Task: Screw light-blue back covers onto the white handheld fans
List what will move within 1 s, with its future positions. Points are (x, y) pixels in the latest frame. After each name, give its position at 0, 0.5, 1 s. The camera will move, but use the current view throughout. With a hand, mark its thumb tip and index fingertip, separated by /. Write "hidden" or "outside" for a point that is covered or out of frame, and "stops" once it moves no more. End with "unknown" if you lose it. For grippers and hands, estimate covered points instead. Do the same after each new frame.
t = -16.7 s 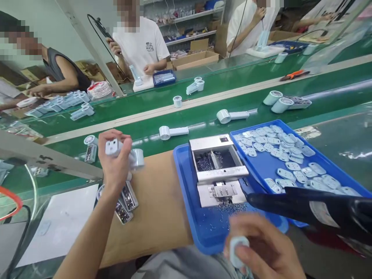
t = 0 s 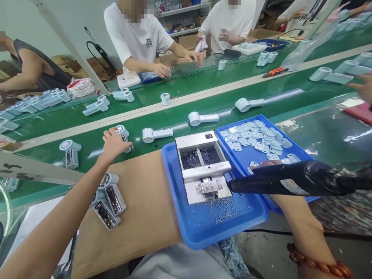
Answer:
white handheld fan: (123, 138) (106, 136) (129, 190)
left hand: (132, 142)/(119, 130) (106, 133)/(103, 133) (147, 192)/(122, 169)
right hand: (252, 166)/(258, 168) (257, 164)/(262, 167) (276, 234)/(264, 233)

